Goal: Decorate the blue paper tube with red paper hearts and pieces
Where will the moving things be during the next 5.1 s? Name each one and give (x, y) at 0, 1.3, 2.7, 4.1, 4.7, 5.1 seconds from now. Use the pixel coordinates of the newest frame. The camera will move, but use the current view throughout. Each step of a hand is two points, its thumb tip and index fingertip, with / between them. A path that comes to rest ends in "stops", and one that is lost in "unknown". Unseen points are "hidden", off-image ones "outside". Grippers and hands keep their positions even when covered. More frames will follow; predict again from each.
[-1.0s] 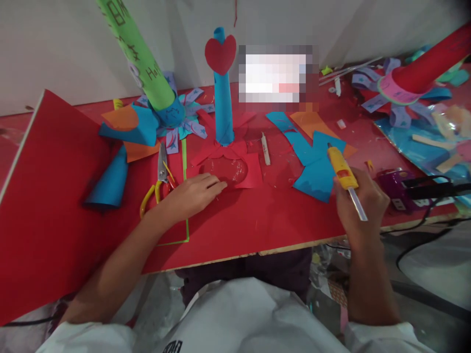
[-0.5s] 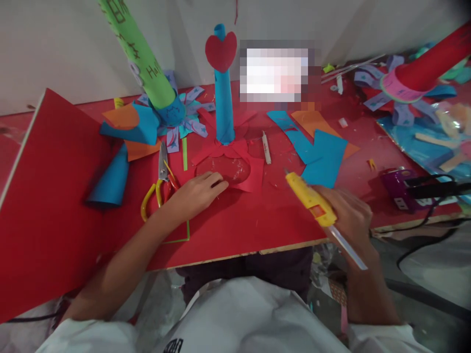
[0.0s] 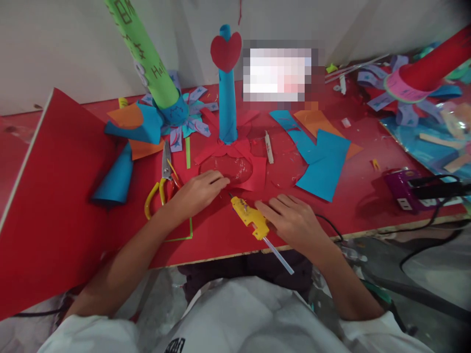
yellow hot glue gun: (252, 219) (249, 211) (249, 210) (250, 211) (241, 219) (228, 217)
left hand: (222, 186)/(228, 184) (207, 192)/(218, 188) (219, 191)/(220, 186) (187, 183)/(206, 176) (197, 185)/(208, 180) (197, 188)/(210, 182)
right hand: (273, 210)/(257, 204) (268, 206)/(255, 201) (267, 205)/(254, 199) (267, 205)/(255, 198) (259, 209)/(248, 206) (245, 207)/(239, 209)

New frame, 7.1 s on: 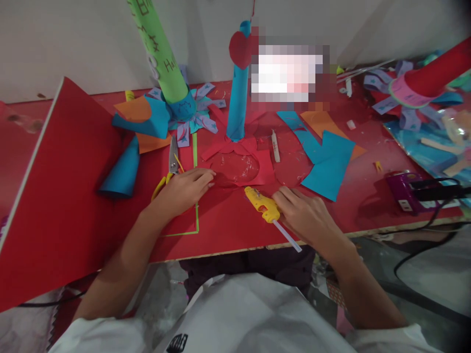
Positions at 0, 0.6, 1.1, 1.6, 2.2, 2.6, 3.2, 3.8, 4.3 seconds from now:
yellow hot glue gun: (264, 205) (272, 205) (276, 207) (321, 182) (321, 177) (320, 172) stops
left hand: (210, 183)/(214, 179) (211, 183)/(213, 180) (211, 183)/(213, 181) (204, 186)/(212, 185) (221, 195)/(217, 182) (223, 192)/(217, 187) stops
right hand: (287, 202)/(278, 205) (295, 204)/(286, 208) (295, 207)/(283, 203) (331, 194)/(327, 177) (277, 174)/(271, 167) (246, 187)/(247, 181) (247, 187)/(246, 179) (251, 178)/(243, 180) (245, 196)/(234, 188)

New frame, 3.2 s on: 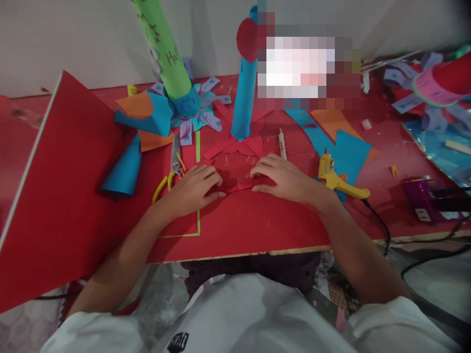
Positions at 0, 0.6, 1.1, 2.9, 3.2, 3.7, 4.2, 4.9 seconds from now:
left hand: (225, 193)/(218, 188) (224, 192)/(218, 188) (224, 192)/(219, 187) (203, 166)/(201, 161) (203, 166)/(203, 161) (202, 173)/(204, 172) (202, 173)/(204, 170) (215, 175)/(211, 169)
right hand: (251, 190)/(250, 181) (256, 181)/(247, 182) (249, 198)/(238, 190) unknown

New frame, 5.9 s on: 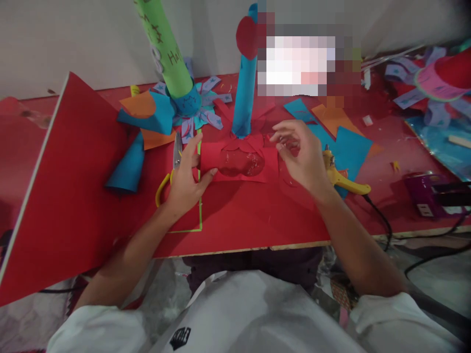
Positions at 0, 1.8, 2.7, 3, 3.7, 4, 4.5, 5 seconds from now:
yellow hot glue gun: (333, 175) (333, 175) (334, 174) (360, 171) (369, 172) (324, 182) (279, 201) (271, 200)
left hand: (220, 175)/(201, 136) (238, 193)/(246, 179) (218, 173)/(227, 174) (223, 172)/(227, 177) (228, 180)/(230, 182) (230, 178)/(226, 181) (233, 182)/(226, 184) (225, 170)/(227, 171)
right hand: (274, 144)/(272, 132) (280, 131)/(273, 126) (343, 188)/(338, 171) (351, 181)/(358, 170) (341, 180)/(345, 175) (312, 188)/(316, 179) (285, 200)/(279, 198) (280, 200)/(274, 198)

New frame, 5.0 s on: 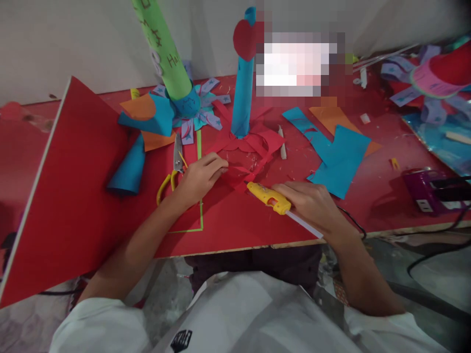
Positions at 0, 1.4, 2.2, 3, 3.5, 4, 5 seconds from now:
yellow hot glue gun: (271, 198) (248, 202) (240, 183) (241, 192) (248, 195) (255, 195) (245, 200)
right hand: (281, 198)/(274, 196) (265, 203)/(260, 202) (252, 185)/(251, 180) (251, 194)/(255, 191) (258, 194)/(262, 196) (268, 194)/(268, 197) (262, 198)/(260, 200)

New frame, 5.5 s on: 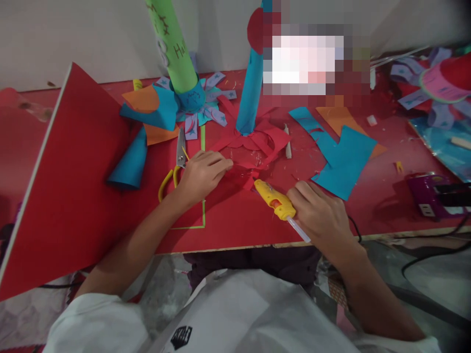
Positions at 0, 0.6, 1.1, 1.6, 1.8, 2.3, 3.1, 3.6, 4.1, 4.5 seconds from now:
yellow hot glue gun: (276, 200) (256, 202) (271, 210) (279, 206) (299, 204) (343, 173) stops
left hand: (225, 164)/(230, 168) (228, 166)/(230, 167) (228, 166)/(230, 168) (228, 165)/(231, 167) (232, 173)/(229, 169) (227, 162)/(217, 160) (229, 166)/(219, 159) (228, 176)/(233, 174) (230, 182)/(233, 178) (224, 172)/(228, 168)
right hand: (295, 200)/(290, 206) (271, 198)/(271, 202) (288, 209)/(285, 212) (284, 204)/(280, 199) (305, 207)/(296, 194) (352, 191)/(354, 171) (246, 203)/(239, 182) (240, 213)/(236, 181) (239, 213)/(239, 180) (252, 200)/(249, 183)

